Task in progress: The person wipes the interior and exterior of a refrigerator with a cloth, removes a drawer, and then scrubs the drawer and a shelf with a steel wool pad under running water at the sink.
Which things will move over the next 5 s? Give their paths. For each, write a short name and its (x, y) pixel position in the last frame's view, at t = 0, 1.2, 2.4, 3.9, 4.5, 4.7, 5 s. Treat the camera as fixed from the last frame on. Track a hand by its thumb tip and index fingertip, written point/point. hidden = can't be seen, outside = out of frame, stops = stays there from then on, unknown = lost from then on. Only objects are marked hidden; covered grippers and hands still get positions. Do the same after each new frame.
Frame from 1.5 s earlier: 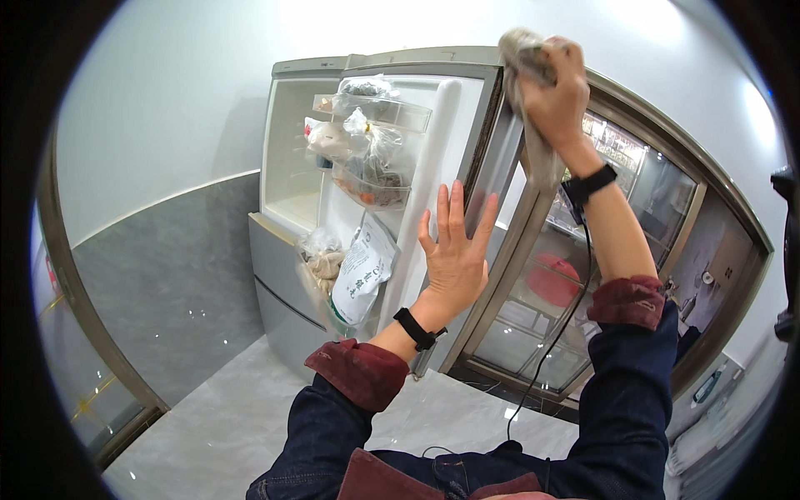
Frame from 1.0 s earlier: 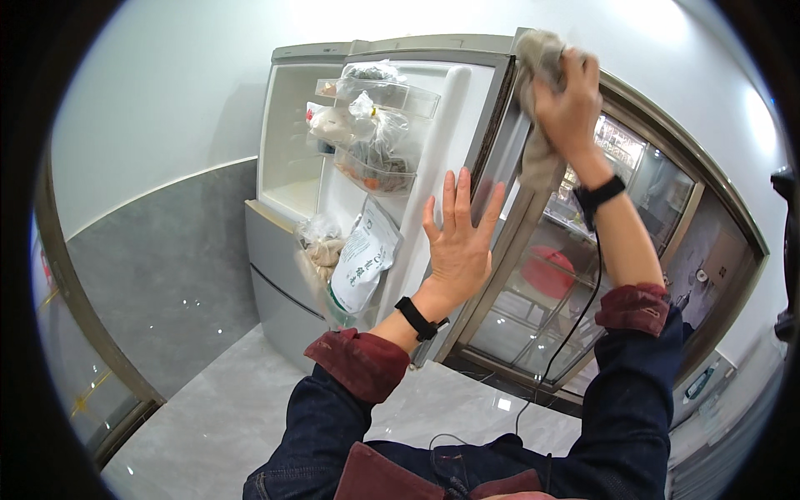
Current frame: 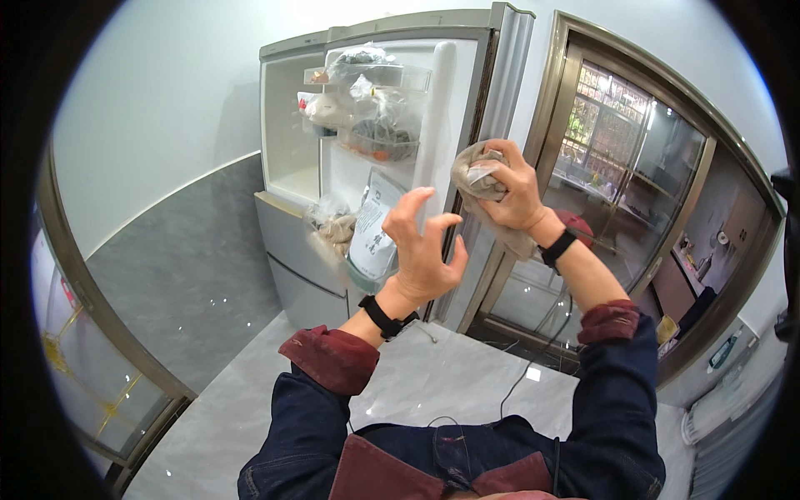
beige cleaning cloth: (482, 179) (478, 206) (437, 372) (563, 356) (646, 332) (666, 330) (674, 307)
left hand: (455, 235)/(453, 211) (471, 135)/(488, 117) (433, 362)/(424, 353) (564, 340)/(564, 349) (642, 330)/(647, 332) (667, 324)/(670, 326) (678, 297)/(677, 304)
right hand: (478, 189)/(477, 166) (454, 220)/(449, 203) (452, 275)/(427, 245) (579, 349)/(572, 349) (659, 334)/(651, 340) (669, 336)/(664, 339) (679, 310)/(674, 309)

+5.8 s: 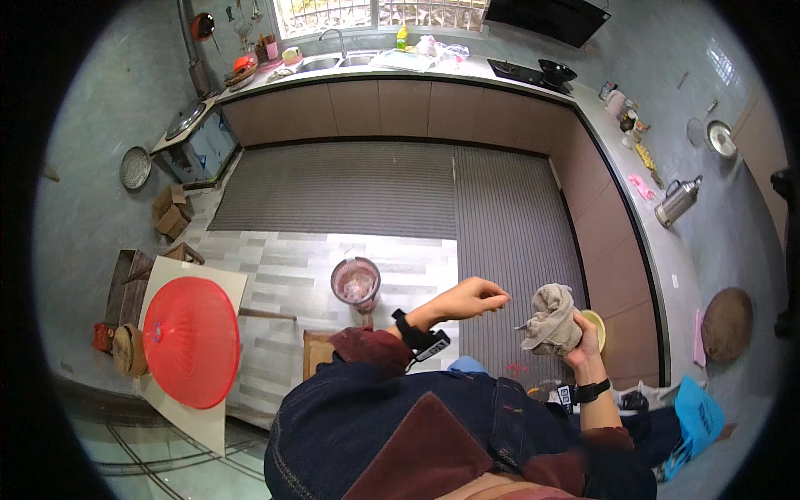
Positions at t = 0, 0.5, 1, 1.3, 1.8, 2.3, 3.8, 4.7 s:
beige cleaning cloth: (551, 320) (489, 143) (427, 93) (426, 81) (428, 82) (425, 84) (413, 66) (398, 65)
white-framed glass fridge shelf: (402, 60) (402, 60) (402, 60) (402, 60) (402, 60) (404, 69) (369, 46) (316, 52)
left hand: (504, 300)/(506, 301) (390, 163)/(395, 168) (347, 105)/(352, 107) (368, 71)/(372, 75) (384, 80)/(384, 81) (390, 89)/(389, 94) (347, 70)/(347, 69) (299, 78)/(300, 78)
right hand: (571, 312)/(555, 303) (497, 136)/(485, 137) (433, 87)/(426, 91) (433, 76)/(429, 80) (435, 80)/(431, 82) (430, 82)/(428, 85) (419, 63)/(416, 68) (375, 63)/(378, 63)

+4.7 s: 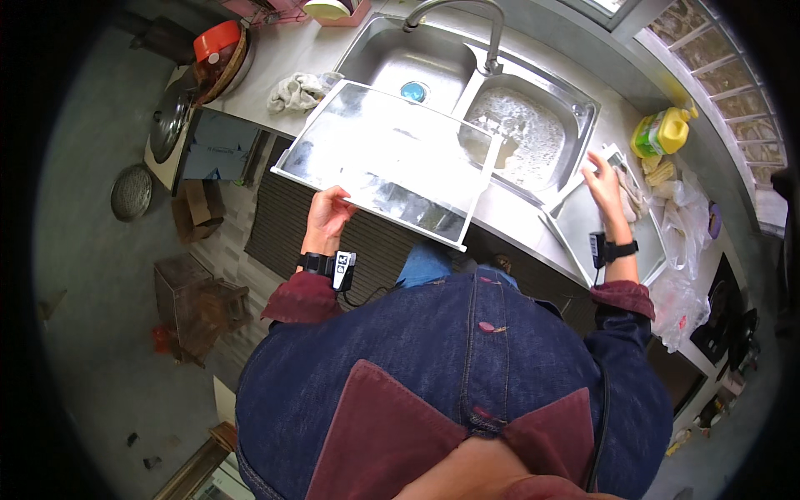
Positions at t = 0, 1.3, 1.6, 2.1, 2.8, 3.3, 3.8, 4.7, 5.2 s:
white-framed glass fridge shelf: (390, 160) (393, 127) (419, 127) (433, 130) (415, 117) (412, 116) (412, 121) (409, 121) (401, 118)
steel wool pad: hidden (515, 139) (519, 137) (491, 132) (453, 112) (434, 82) (415, 83) (388, 134) (404, 151)
left hand: (345, 191)/(348, 185) (335, 166)/(353, 153) (364, 159)/(383, 148) (387, 159)/(401, 149) (396, 154)/(404, 132) (399, 152)/(409, 131) (400, 157)/(410, 134) (395, 155)/(406, 132) (386, 147)/(402, 129)
right hand: (579, 168)/(584, 152) (519, 147)/(524, 137) (516, 141)/(523, 134) (494, 145)/(489, 129) (457, 123)/(448, 106) (436, 99)/(428, 83) (423, 94)/(415, 84) (396, 150)/(377, 129) (425, 160)/(394, 153)

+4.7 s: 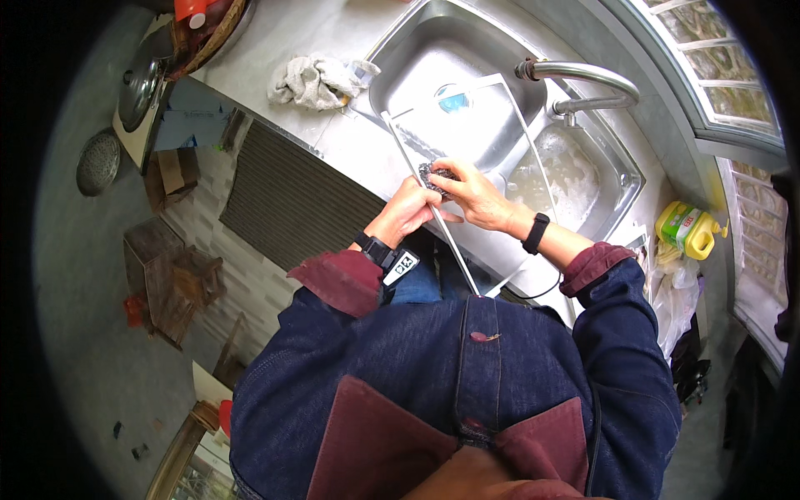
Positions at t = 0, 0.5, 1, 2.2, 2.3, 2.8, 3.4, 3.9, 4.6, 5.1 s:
white-framed glass fridge shelf: (475, 181) (468, 179) (465, 171) (450, 169) (450, 168) (452, 163) (452, 159) (456, 162) (438, 181) (450, 196)
steel wool pad: (436, 177) (450, 199) (432, 181) hidden hidden hidden hidden (546, 165) (524, 206) (517, 175)
left hand: (440, 206)/(454, 171) (433, 196)/(449, 164) (415, 155)/(438, 158) (418, 197)/(418, 171) (416, 193)/(418, 176) (408, 196)/(409, 187) (399, 200)/(403, 190) (398, 206)/(402, 196) (391, 158)/(391, 157) (411, 183)/(411, 173)
right hand: (441, 198)/(424, 169) (471, 213)/(439, 204) (449, 201)/(428, 184) unknown

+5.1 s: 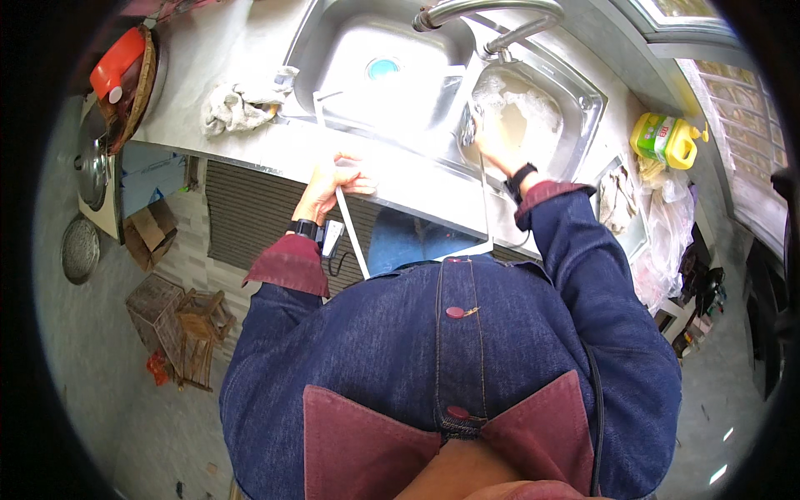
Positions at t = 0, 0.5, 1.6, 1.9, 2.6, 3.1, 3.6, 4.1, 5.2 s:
white-framed glass fridge shelf: (402, 169) (419, 154) (388, 151) (379, 149) (393, 164) (402, 150) (382, 137) (348, 86) (340, 73)
steel wool pad: (469, 127) (481, 102) (468, 160) (462, 139) (503, 158) (506, 141) (477, 116) (424, 57) (337, 61)
left hand: (358, 169)/(357, 158) (371, 153)/(371, 135) (323, 157)/(331, 139) (312, 154)/(320, 138) (312, 143)/(322, 130) (323, 209)/(315, 160) (307, 198)/(320, 174) (281, 150)/(285, 138) (302, 108)/(299, 82)
right hand: (475, 124)/(472, 122) (488, 87)/(489, 86) (474, 146)/(470, 142) (473, 133)/(472, 125) (487, 139)/(475, 134) (497, 130)/(483, 124) (481, 97)/(461, 99) (430, 32)/(422, 46) (343, 62)/(337, 52)

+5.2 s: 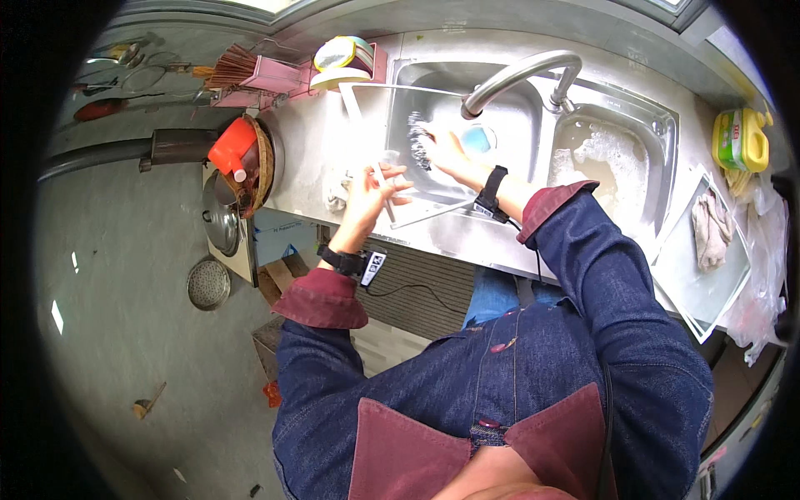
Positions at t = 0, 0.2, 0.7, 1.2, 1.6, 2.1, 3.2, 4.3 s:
white-framed glass fridge shelf: (419, 150) (414, 155) (401, 161) (397, 161) (403, 160) (410, 157) (414, 159) (410, 153)
steel wool pad: (419, 140) (384, 125) (430, 130) (458, 143) (406, 126) (608, 176) (488, 179) (466, 195)
left hand: (392, 181)/(389, 161) (403, 191)/(396, 171) (395, 204)/(390, 163) (395, 205)/(389, 165) (399, 204)/(391, 163) (398, 201)/(385, 153) (410, 190)/(397, 148) (408, 184)/(406, 153)
right hand: (423, 140)/(418, 132) (407, 136)/(401, 125) (432, 152)/(424, 132) (453, 156)/(450, 139) (418, 148)/(405, 127) (603, 179)/(620, 161) (486, 188)/(492, 164) (458, 213)/(461, 201)

